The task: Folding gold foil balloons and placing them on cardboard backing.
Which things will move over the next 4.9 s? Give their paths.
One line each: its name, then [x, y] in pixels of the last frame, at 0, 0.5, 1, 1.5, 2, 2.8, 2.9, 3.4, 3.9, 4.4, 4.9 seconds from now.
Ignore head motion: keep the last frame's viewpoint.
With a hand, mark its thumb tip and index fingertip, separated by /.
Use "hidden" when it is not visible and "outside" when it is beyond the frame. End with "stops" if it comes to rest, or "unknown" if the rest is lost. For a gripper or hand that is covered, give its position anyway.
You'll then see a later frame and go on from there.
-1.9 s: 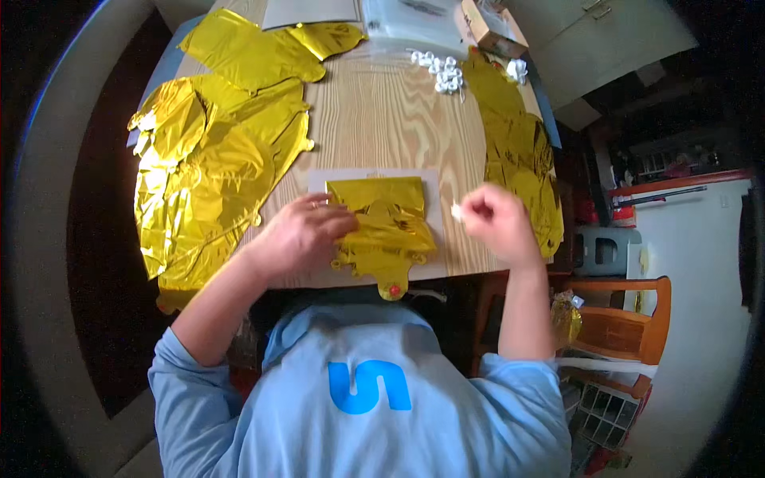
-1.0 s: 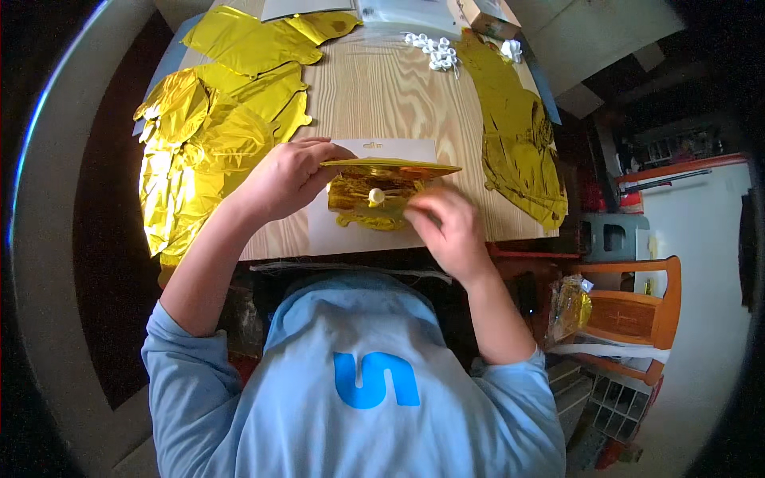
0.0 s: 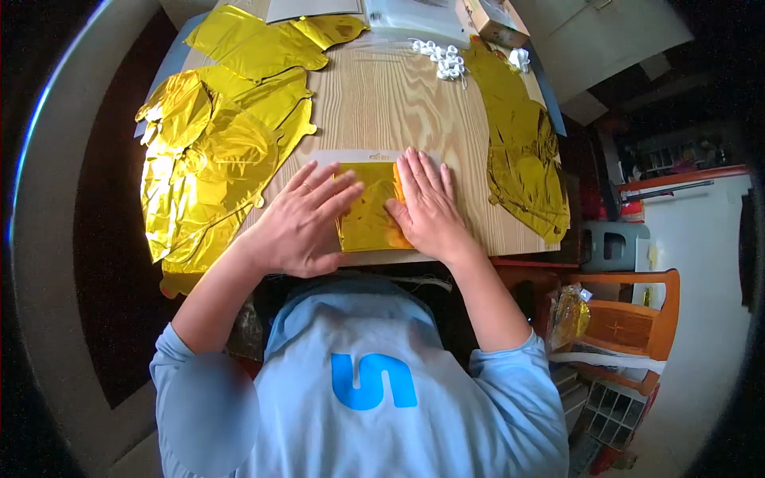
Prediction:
clear plastic bag with warning text: hidden hidden hidden hidden [407, 15] [388, 20] [359, 48] [352, 130] [325, 140] [335, 134] [340, 130]
clear plastic bag with warning text: hidden hidden hidden hidden hidden hidden hidden [372, 110] [386, 10] [411, 5] [411, 1]
left hand: [340, 253]/[361, 187] [380, 230]/[359, 163] [387, 237]/[355, 172] [393, 243]/[357, 177] [391, 245]/[363, 192] [350, 157]/[341, 104] [358, 99]/[342, 34] [282, 127]/[298, 104] [279, 146]/[289, 121] [300, 144]/[314, 123] [297, 122]/[305, 110]
right hand: [388, 202]/[406, 157] [380, 204]/[405, 155] [382, 211]/[402, 159] [406, 151]/[418, 114] [418, 20]/[429, 24] outside/[413, 0] [377, 28]/[388, 29] [404, 102]/[410, 85] [395, 36]/[397, 35] [441, 28]/[442, 27] [417, 166]/[418, 146]

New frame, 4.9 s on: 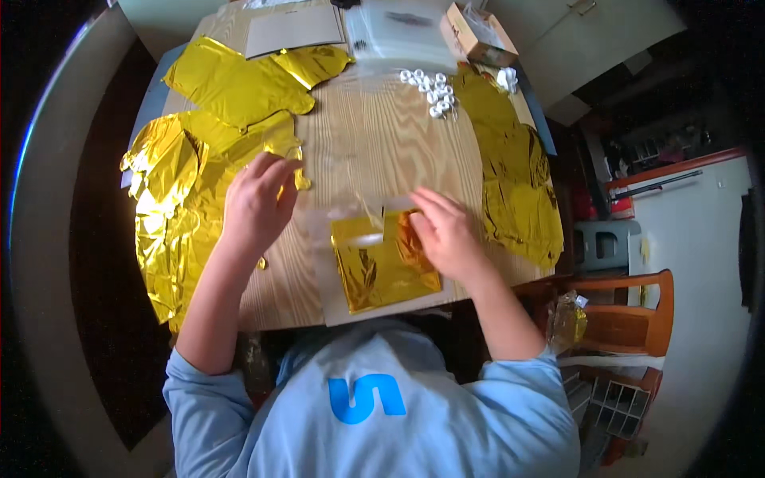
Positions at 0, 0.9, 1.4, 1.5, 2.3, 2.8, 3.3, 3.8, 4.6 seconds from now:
folded gold foil balloon: [385, 259] [385, 306] [409, 313] [428, 320] [401, 301] [398, 298] [387, 295] [394, 292] [404, 313]
cardboard backing card: [382, 261] [379, 303] [407, 310] [422, 316] [398, 304] [396, 298] [383, 299] [388, 297] [399, 321]
clear plastic bag with warning text: [335, 185] [348, 197] [349, 203] [351, 202] [354, 225] [370, 225] [362, 220] [377, 201] [389, 197]
left hand: [289, 179]/[297, 166] [317, 227]/[323, 211] [325, 228]/[318, 229] [327, 229]/[325, 226] [343, 259]/[346, 254] [334, 260]/[354, 247] [311, 279]/[322, 256] [325, 197]/[326, 169] [369, 239]/[367, 231]
right hand: [413, 216]/[414, 193] [431, 324]/[406, 304] [432, 328]/[439, 311] [454, 338]/[460, 314] [430, 311]/[432, 284] [423, 313]/[426, 301] [411, 315]/[414, 297] [420, 310]/[420, 293] [434, 321]/[433, 296]

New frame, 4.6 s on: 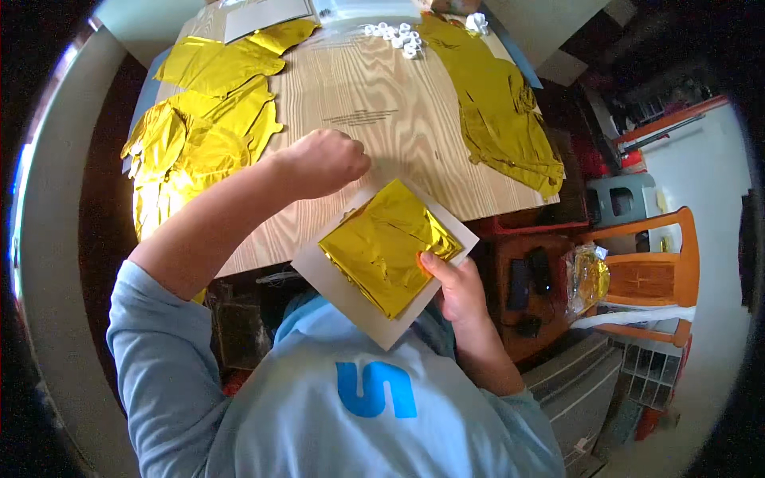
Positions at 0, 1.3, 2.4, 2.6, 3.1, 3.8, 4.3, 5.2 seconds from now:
folded gold foil balloon: [390, 245] [390, 232] [363, 244] [365, 244] [366, 240] [382, 231] [356, 231] [374, 230]
cardboard backing card: [386, 256] [387, 239] [378, 235] [378, 235] [377, 230] [375, 227] [372, 229] [383, 231]
clear plastic bag with warning text: [361, 129] [349, 148] [338, 152] [339, 149] [339, 149] [343, 142] [333, 146] [338, 156]
left hand: [347, 173]/[345, 166] [331, 181]/[331, 177] [346, 193]/[335, 186] [345, 194]/[338, 185] [338, 187]/[342, 178] [339, 183]/[344, 174] [340, 201]/[349, 180] [345, 223]/[356, 189]
right hand: [424, 252]/[423, 228] [420, 244]/[423, 226] [408, 270]/[394, 251] [414, 266]/[393, 247] [439, 265]/[464, 241] [343, 236]/[345, 195] [372, 211]/[371, 185] [383, 264]/[375, 264]

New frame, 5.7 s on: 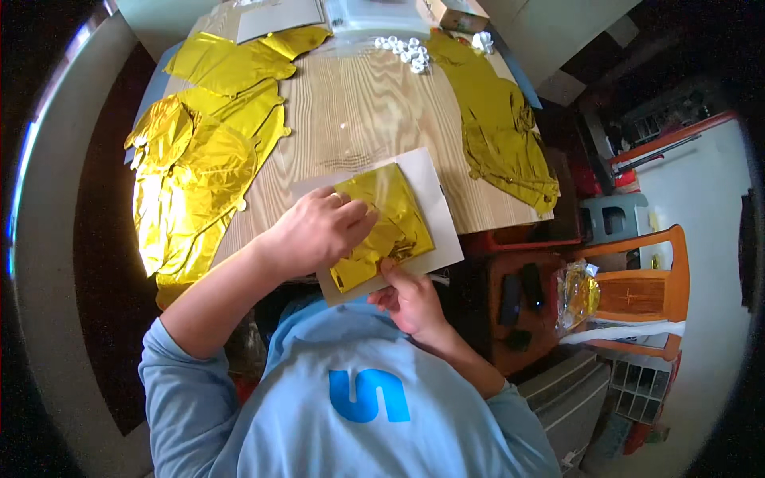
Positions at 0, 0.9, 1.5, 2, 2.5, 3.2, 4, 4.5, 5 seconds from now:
folded gold foil balloon: [374, 227] [328, 294] [356, 303] [358, 289] [348, 260] [342, 227] [344, 206] [343, 205] [345, 189]
cardboard backing card: [379, 227] [339, 297] [359, 297] [359, 285] [348, 259] [342, 228] [346, 204] [347, 203] [349, 188]
clear plastic bag with warning text: [356, 173] [334, 261] [359, 294] [359, 284] [348, 259] [342, 228] [346, 204] [347, 203] [349, 188]
left hand: [351, 239]/[373, 215] [289, 266]/[305, 256] [315, 342]/[328, 327] [310, 319]/[309, 284] [322, 333]/[294, 269] [321, 303]/[289, 247] [330, 268]/[322, 223] [327, 277]/[329, 228] [357, 266]/[373, 215]
right hand: [386, 260]/[375, 263] [421, 317]/[393, 291] [428, 298]/[411, 284] [423, 297]/[408, 287] [416, 318]/[428, 252] [408, 278]/[405, 261] [405, 251]/[404, 250] stops

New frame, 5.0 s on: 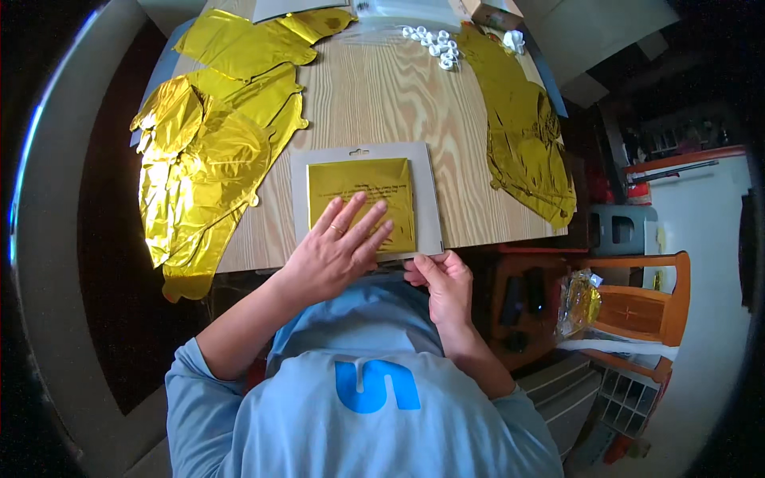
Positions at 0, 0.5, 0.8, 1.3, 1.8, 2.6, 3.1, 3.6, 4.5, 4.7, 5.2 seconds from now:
thin clear straw: hidden hidden hidden [371, 69] [434, 256] [442, 262] [432, 225] [420, 207] stops
thin peel-off adhesive liner strip: hidden hidden hidden hidden hidden hidden hidden hidden hidden [406, 288] [251, 289]
left hand: [369, 267]/[390, 220] [368, 257]/[386, 227] [375, 258]/[385, 226] [377, 261]/[385, 232] [370, 252]/[376, 232] [371, 252]/[377, 234] [363, 245]/[373, 227] [387, 254]/[408, 236] [382, 271]/[410, 237] [385, 270]/[406, 237] [245, 294]/[243, 291]
right hand: [419, 253]/[419, 257] [433, 256]/[435, 266] [413, 104]/[414, 103] [387, 72]/[391, 69] [453, 266]/[460, 261] [435, 264]/[445, 238] [430, 239]/[433, 222] [438, 252]/[442, 243] [428, 283]/[434, 281] [415, 298]/[424, 292] [422, 267]/[431, 261]

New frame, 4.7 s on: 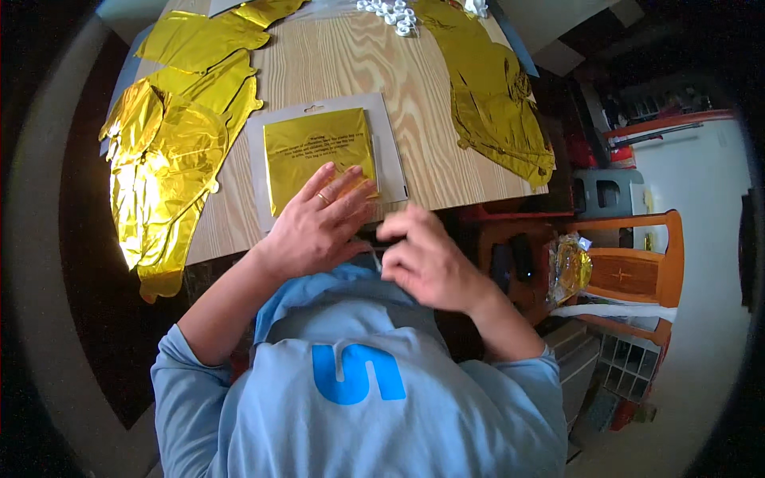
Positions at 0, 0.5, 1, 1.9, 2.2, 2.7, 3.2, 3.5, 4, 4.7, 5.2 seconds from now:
clear plastic bag with warning text: [325, 158] [325, 158] [325, 158] [325, 158] [325, 158] [325, 158] [325, 158] [339, 175] [338, 175] [338, 175] [334, 171]
thin peel-off adhesive liner strip: [375, 259] [228, 280] [200, 325] hidden hidden hidden hidden hidden hidden hidden hidden
left hand: [355, 244]/[372, 206] [223, 286]/[221, 284] [211, 343]/[203, 345] [226, 330]/[216, 333] [216, 342]/[207, 346] [222, 341]/[211, 344] [279, 276]/[265, 249] [292, 246]/[293, 234] [289, 245]/[292, 237] [293, 240]/[284, 241] [289, 234]/[295, 209]
right hand: [386, 270]/[395, 262] [392, 236]/[400, 229] [392, 241]/[400, 234] [406, 234]/[411, 227] [400, 231]/[407, 223] [395, 237]/[384, 199] [392, 221]/[385, 204] [398, 222]/[397, 213] [401, 222]/[405, 215] [405, 218]/[413, 209] [400, 198]/[410, 183]

